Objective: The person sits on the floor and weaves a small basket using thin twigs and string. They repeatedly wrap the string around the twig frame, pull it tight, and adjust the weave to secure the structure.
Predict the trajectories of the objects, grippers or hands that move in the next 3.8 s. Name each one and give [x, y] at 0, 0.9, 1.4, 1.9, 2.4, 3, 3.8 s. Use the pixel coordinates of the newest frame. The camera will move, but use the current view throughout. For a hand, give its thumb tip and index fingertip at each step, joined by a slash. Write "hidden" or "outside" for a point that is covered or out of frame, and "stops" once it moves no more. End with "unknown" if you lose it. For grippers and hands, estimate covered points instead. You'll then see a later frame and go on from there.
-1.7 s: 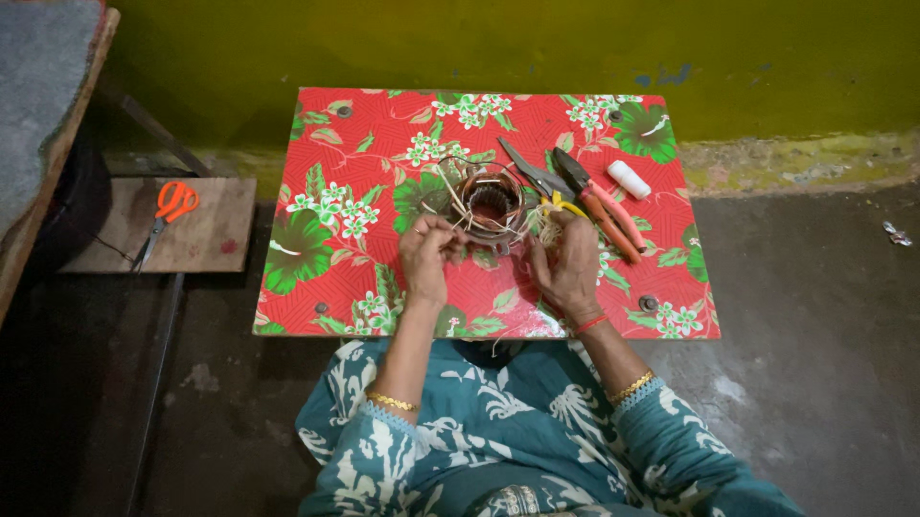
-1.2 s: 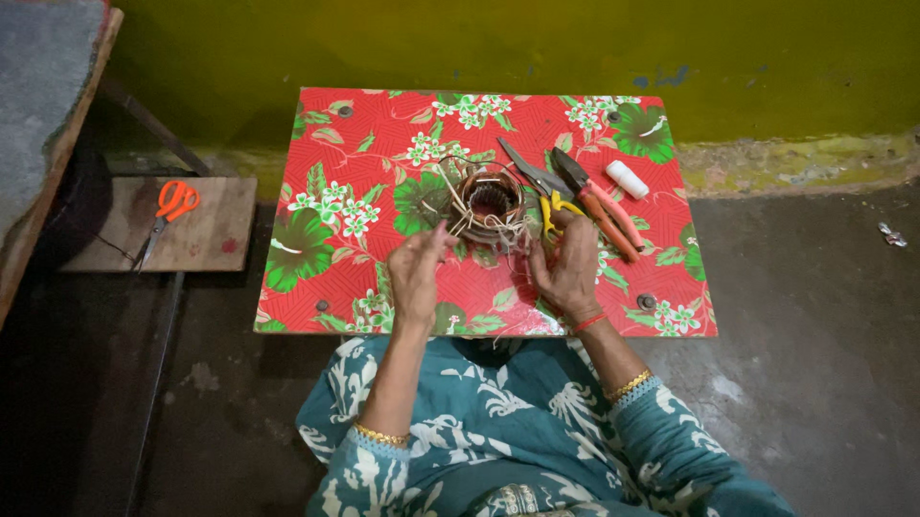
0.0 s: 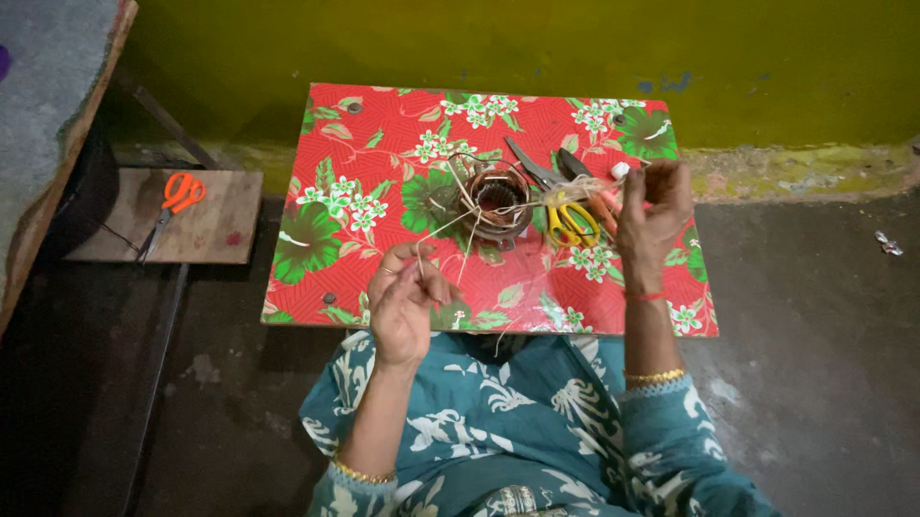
beige string: [517, 207] [477, 230] [466, 241] [467, 242] [473, 243] [472, 243] [478, 232]
left hand: [402, 269]/[424, 249] [394, 263]/[419, 249] [437, 263]/[452, 269] [433, 293]/[439, 290] [398, 349]/[409, 341] [410, 291]/[405, 259] [440, 283]/[446, 286]
right hand: [629, 172]/[635, 168] [455, 268]/[450, 265] [400, 371]/[413, 369] [445, 373]/[434, 345] [477, 264]/[470, 251] [423, 355]/[423, 340] [506, 231]/[513, 232]

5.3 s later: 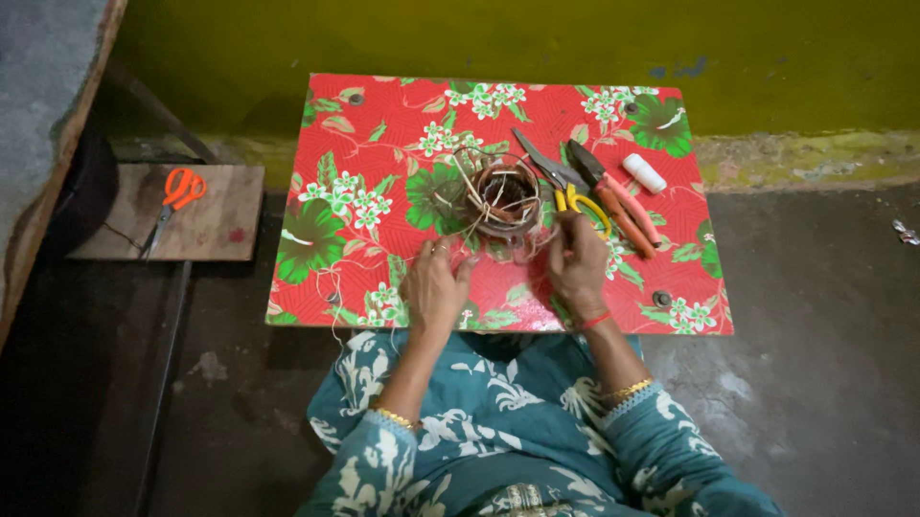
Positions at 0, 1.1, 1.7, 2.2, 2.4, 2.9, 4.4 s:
beige string: [482, 230] [483, 226] [442, 227] [492, 227] [491, 235] [492, 231] [478, 241]
left hand: [471, 260]/[448, 242] [466, 243]/[460, 244] [206, 295]/[198, 297] [429, 229]/[431, 222] [440, 258]/[451, 240] [481, 231]/[456, 208] [471, 295]/[465, 292]
right hand: [559, 226]/[559, 217] [565, 215]/[571, 215] [564, 216]/[569, 216] [564, 218]/[570, 213] [564, 218]/[567, 214] [566, 216]/[571, 211] [480, 285]/[480, 251]

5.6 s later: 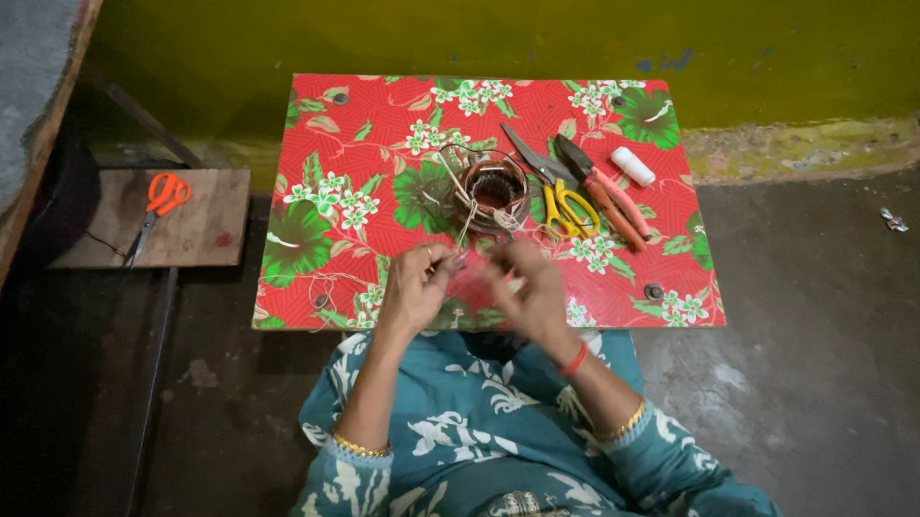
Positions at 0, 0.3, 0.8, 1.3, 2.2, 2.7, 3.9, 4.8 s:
beige string: [469, 234] [474, 229] [467, 232] [463, 232] [464, 254] [470, 296] [457, 298] [425, 276]
left hand: [454, 264]/[454, 267] [472, 267]/[473, 269] [459, 275]/[464, 278] [463, 273]/[464, 281] [469, 333]/[469, 343] [442, 478]/[437, 468] [447, 323]/[454, 277] [404, 255]/[398, 247]
right hand: [486, 270]/[490, 255] [492, 228]/[507, 210] [540, 172]/[546, 179] [484, 202]/[495, 198] [683, 95]/[681, 110] [476, 279]/[464, 260] [481, 365]/[471, 360] [531, 239]/[532, 235]

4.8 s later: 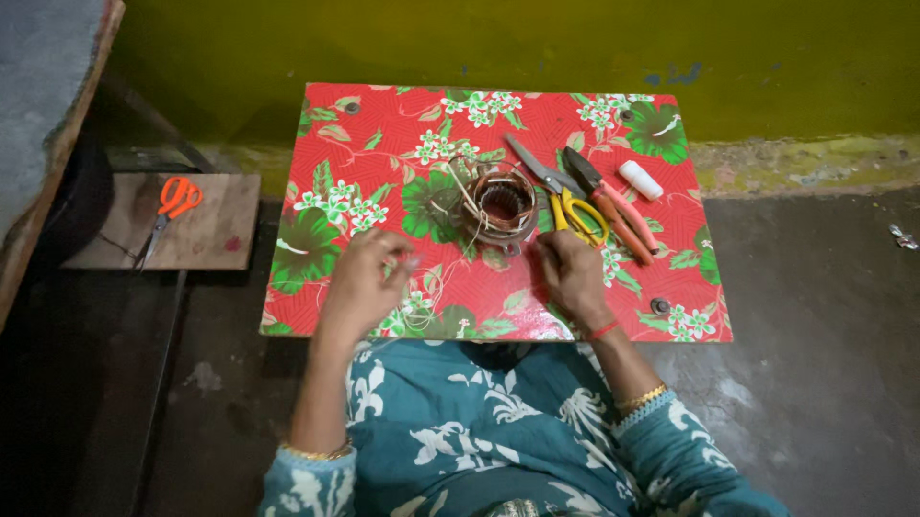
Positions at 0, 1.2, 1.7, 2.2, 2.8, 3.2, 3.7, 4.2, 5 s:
beige string: [434, 280] [398, 269] stops
left hand: [415, 259]/[408, 251] [455, 224]/[464, 230] [460, 226]/[456, 243] [457, 223]/[460, 239] [493, 223]/[463, 242] stops
right hand: [541, 245]/[542, 241] [548, 240]/[549, 236] [524, 251]/[546, 220] [514, 242]/[519, 226] [498, 254]/[512, 253] [494, 243]/[503, 251] [501, 240]/[507, 241] [515, 223]/[523, 228] [502, 237]/[510, 228]

